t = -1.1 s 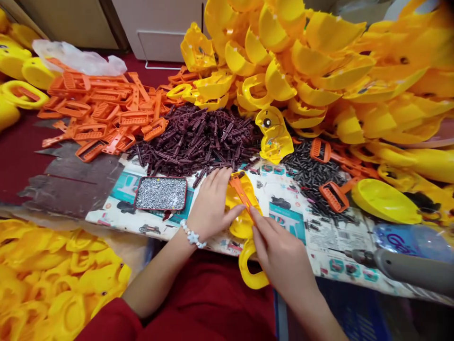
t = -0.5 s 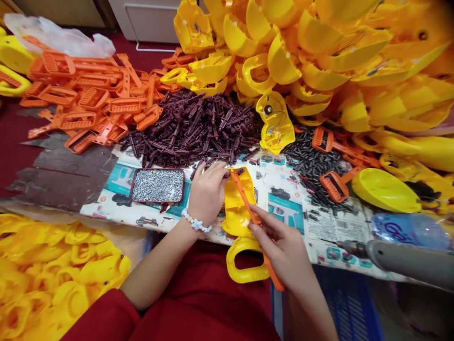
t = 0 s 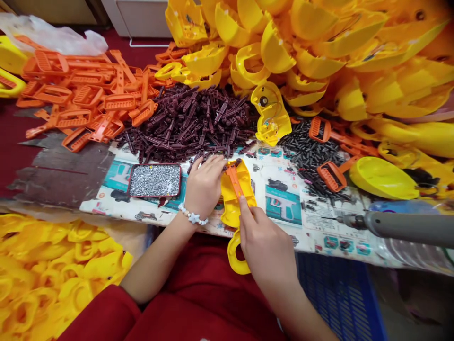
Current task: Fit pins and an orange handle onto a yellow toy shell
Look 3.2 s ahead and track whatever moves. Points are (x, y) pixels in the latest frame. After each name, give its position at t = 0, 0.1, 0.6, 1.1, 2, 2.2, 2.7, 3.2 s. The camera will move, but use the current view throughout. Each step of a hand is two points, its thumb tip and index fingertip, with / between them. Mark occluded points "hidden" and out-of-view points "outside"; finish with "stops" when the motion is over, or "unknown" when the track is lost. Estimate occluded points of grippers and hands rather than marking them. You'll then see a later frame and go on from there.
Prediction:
yellow toy shell with ring handle: (235, 208) (233, 211) (254, 201) (254, 201) (224, 222) (226, 224) (226, 224) (232, 229)
orange plastic handle: (240, 197) (238, 198) (259, 222) (261, 205) (237, 231) (238, 236) (230, 236) (234, 248)
dark maroon plastic pin: (232, 164) (230, 164) (231, 169) (233, 172) (222, 178) (225, 178) (225, 183) (226, 183)
left hand: (218, 170)/(228, 163) (224, 170)/(226, 162) (231, 176)/(229, 170) (232, 178)/(229, 175) (218, 182)/(222, 178) (221, 182)/(224, 178) (223, 187)/(226, 180) (225, 185)/(229, 181)
right hand: (250, 220)/(241, 199) (248, 219)/(241, 198) (254, 220)/(250, 210) (270, 216)/(259, 207) (239, 232)/(234, 222) (240, 235)/(233, 227) (229, 241)/(229, 232) (256, 157)/(255, 157)

